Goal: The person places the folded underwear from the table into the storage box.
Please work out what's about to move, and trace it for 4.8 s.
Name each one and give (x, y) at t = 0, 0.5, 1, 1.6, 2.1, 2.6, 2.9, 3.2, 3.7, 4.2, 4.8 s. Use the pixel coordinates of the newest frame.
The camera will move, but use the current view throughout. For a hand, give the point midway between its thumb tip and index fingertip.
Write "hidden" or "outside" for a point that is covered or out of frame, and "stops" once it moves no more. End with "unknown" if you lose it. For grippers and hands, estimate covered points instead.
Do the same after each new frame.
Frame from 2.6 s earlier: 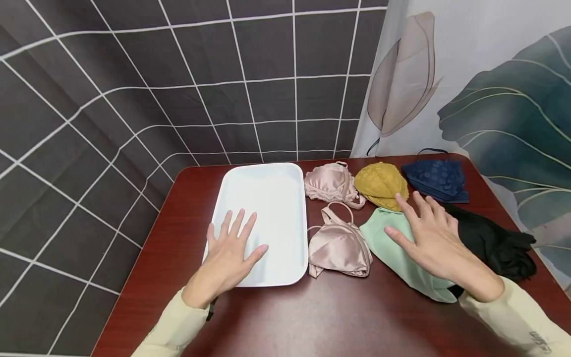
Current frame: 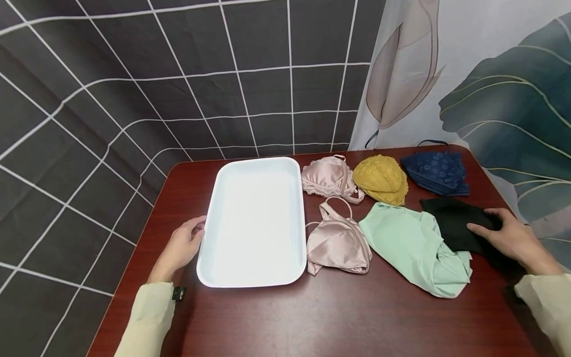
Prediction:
black bra: (469, 228) (468, 227) (475, 211) (471, 199) (437, 184) (391, 180) (363, 185) (344, 187) (307, 198) (271, 213) (257, 253)
right hand: (488, 216) (488, 217) (505, 198) (504, 185) (472, 177) (423, 175) (392, 179) (370, 181) (331, 191) (291, 207) (263, 249)

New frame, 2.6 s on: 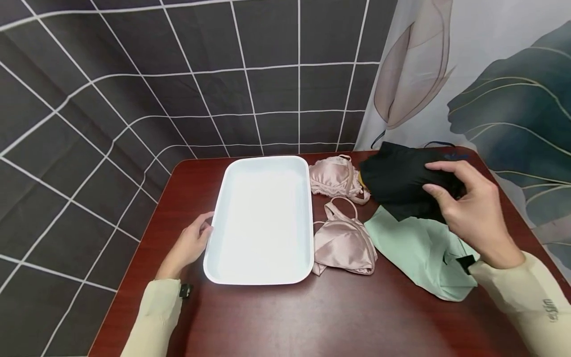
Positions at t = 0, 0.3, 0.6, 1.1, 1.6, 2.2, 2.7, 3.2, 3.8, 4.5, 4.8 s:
black bra: (408, 179) (377, 184) (356, 185) (317, 195) (279, 211) (263, 252) (262, 256) (260, 256) (266, 256) stops
right hand: (433, 177) (401, 180) (379, 181) (339, 191) (298, 206) (268, 248) (274, 251) (276, 251) (291, 234) (325, 222) (340, 216)

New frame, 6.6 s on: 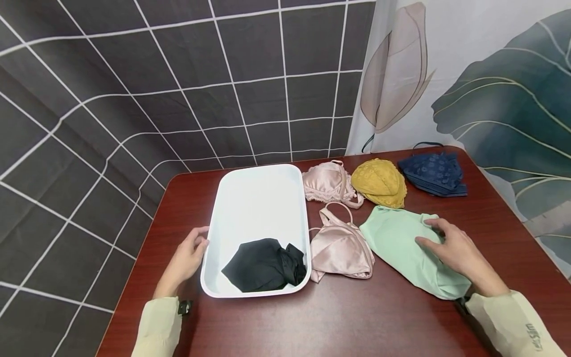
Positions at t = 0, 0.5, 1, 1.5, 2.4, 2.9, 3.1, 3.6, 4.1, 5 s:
mint green bra: (412, 251) (413, 250) (411, 249) (410, 245) (400, 214) (374, 208) (361, 202) (331, 204) (294, 209) (255, 236)
right hand: (426, 231) (418, 231) (418, 236) (422, 229) (423, 209) (397, 203) (387, 200) (355, 202) (319, 209) (275, 232)

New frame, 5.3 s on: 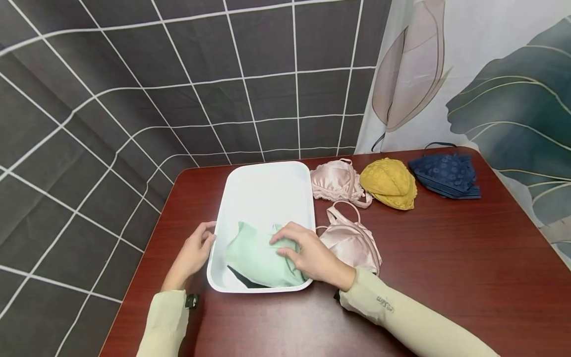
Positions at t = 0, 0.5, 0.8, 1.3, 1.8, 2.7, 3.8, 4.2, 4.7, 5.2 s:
smooth pink satin bra: (351, 246) (351, 246) (351, 246) (351, 246) (351, 246) (346, 251) (344, 241) (349, 228) hidden (315, 177)
right hand: (277, 251) (281, 254) (284, 250) (308, 231) (353, 221) (360, 239) (359, 232) (370, 223) (374, 201) (354, 185)

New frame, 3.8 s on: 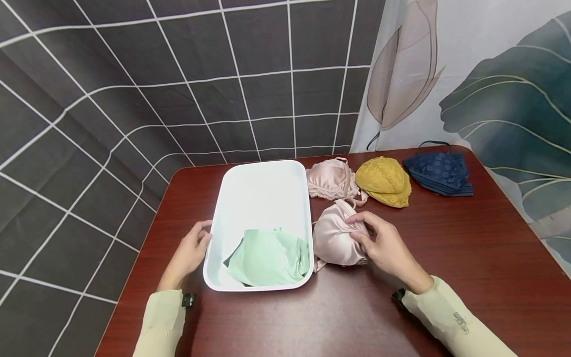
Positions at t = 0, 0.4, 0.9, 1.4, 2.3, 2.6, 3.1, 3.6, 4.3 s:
smooth pink satin bra: (340, 235) (345, 220) (342, 196) (316, 173) (259, 236) (259, 250) (264, 257) stops
right hand: (354, 230) (366, 220) (369, 199) (350, 182) (275, 235) (272, 243) (284, 243) (276, 246) (270, 256)

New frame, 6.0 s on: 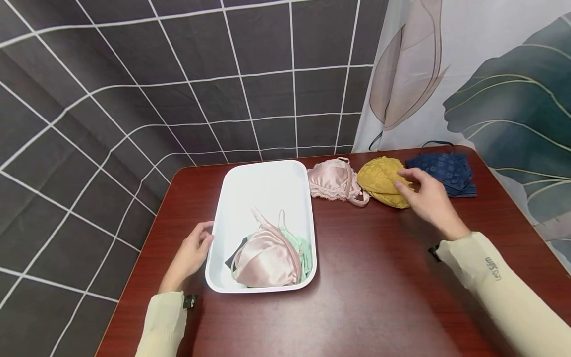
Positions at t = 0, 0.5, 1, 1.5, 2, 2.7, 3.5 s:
navy lace bra: (445, 172) (445, 172) (437, 172) (438, 172) (438, 172) (447, 161) (424, 120)
right hand: (402, 177) (437, 163) (463, 162) (466, 167) (461, 166) (461, 155) (447, 127)

